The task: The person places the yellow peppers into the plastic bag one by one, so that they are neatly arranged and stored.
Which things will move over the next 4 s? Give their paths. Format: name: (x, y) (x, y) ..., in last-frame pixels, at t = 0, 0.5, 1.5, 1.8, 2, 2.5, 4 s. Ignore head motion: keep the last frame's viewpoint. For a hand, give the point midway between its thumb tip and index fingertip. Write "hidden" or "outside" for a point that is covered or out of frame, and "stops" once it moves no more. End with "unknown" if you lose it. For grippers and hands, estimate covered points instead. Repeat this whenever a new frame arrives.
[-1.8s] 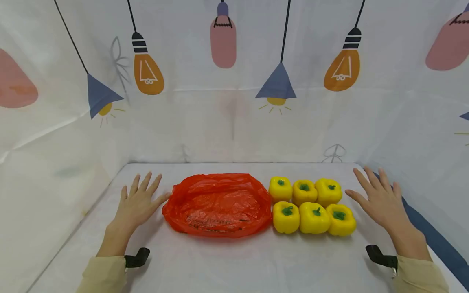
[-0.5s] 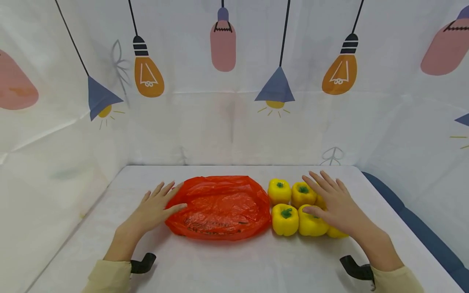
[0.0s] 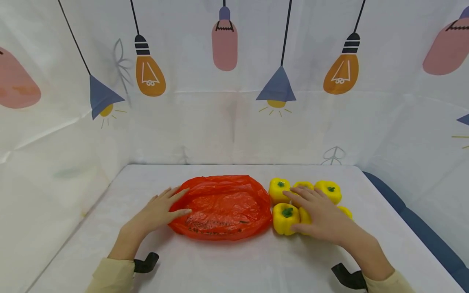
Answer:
yellow bell pepper: (286, 219) (286, 219) (284, 220) (285, 215) (283, 209) (267, 206) (206, 197)
right hand: (289, 213) (282, 222) (283, 223) (285, 217) (282, 212) (265, 209) (204, 198)

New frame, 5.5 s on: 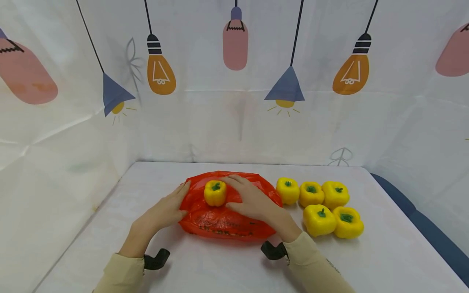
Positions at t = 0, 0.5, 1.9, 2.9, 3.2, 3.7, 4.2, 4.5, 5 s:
yellow bell pepper: (319, 220) (319, 220) (320, 221) (312, 215) (303, 205) (284, 196) (267, 200) (256, 200) (245, 195)
right hand: (223, 194) (240, 196) (306, 220) (307, 216) (301, 204) (282, 194) (265, 199) (253, 198) (242, 195)

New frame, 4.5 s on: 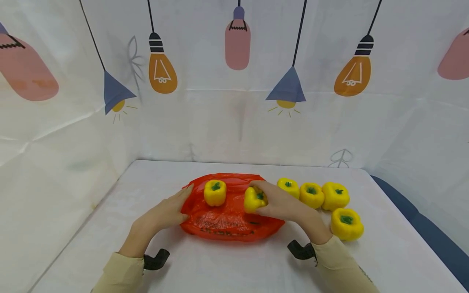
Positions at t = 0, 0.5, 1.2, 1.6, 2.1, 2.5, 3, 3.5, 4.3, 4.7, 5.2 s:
yellow bell pepper: (256, 200) (244, 195) (237, 193) stops
right hand: (253, 199) (241, 195) (237, 193) (237, 194) (243, 192) (253, 191) (271, 190) (297, 199) (338, 216) (343, 222) (339, 226)

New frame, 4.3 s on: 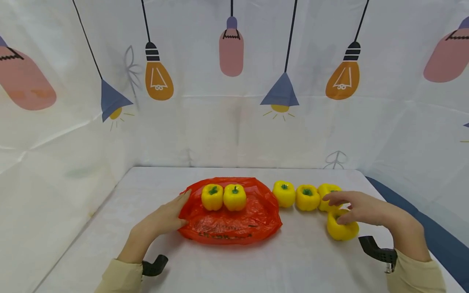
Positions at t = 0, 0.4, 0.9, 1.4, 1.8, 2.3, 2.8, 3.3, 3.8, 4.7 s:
yellow bell pepper: (342, 225) (342, 224) (336, 224) (323, 222) (316, 217) (296, 204) (273, 195) (258, 194) stops
right hand: (333, 215) (339, 221) (335, 226) (320, 222) (315, 217) (296, 203) (276, 194) (258, 194) (256, 195) (267, 186)

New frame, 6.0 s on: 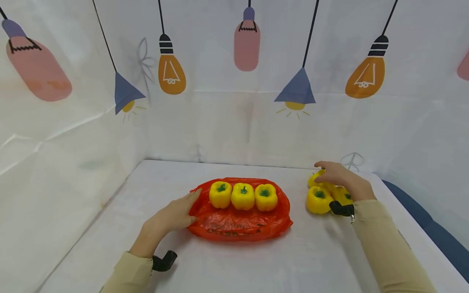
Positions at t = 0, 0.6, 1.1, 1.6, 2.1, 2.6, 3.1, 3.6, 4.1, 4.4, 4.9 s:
yellow bell pepper: (317, 179) (315, 178) (309, 172) (291, 167) (260, 184) (226, 205) (213, 214) stops
right hand: (317, 175) (314, 178) (308, 169) (290, 167) (259, 185) (225, 207) (212, 218) (213, 219) (216, 217) (223, 215) (258, 200)

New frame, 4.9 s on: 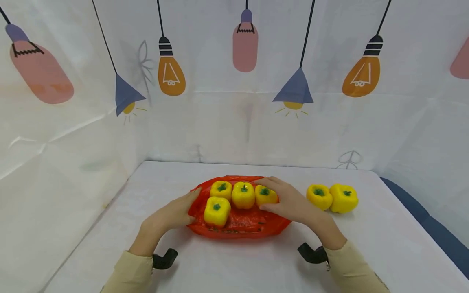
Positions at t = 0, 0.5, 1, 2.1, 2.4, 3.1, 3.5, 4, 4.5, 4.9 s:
yellow bell pepper: (319, 196) (318, 197) (317, 198) (305, 190) (298, 188) (260, 213) (245, 218) (242, 216) stops
right hand: (258, 198) (292, 191) (312, 196) (305, 189) (297, 188) (257, 214) (243, 220) (241, 223) (245, 218) (261, 204)

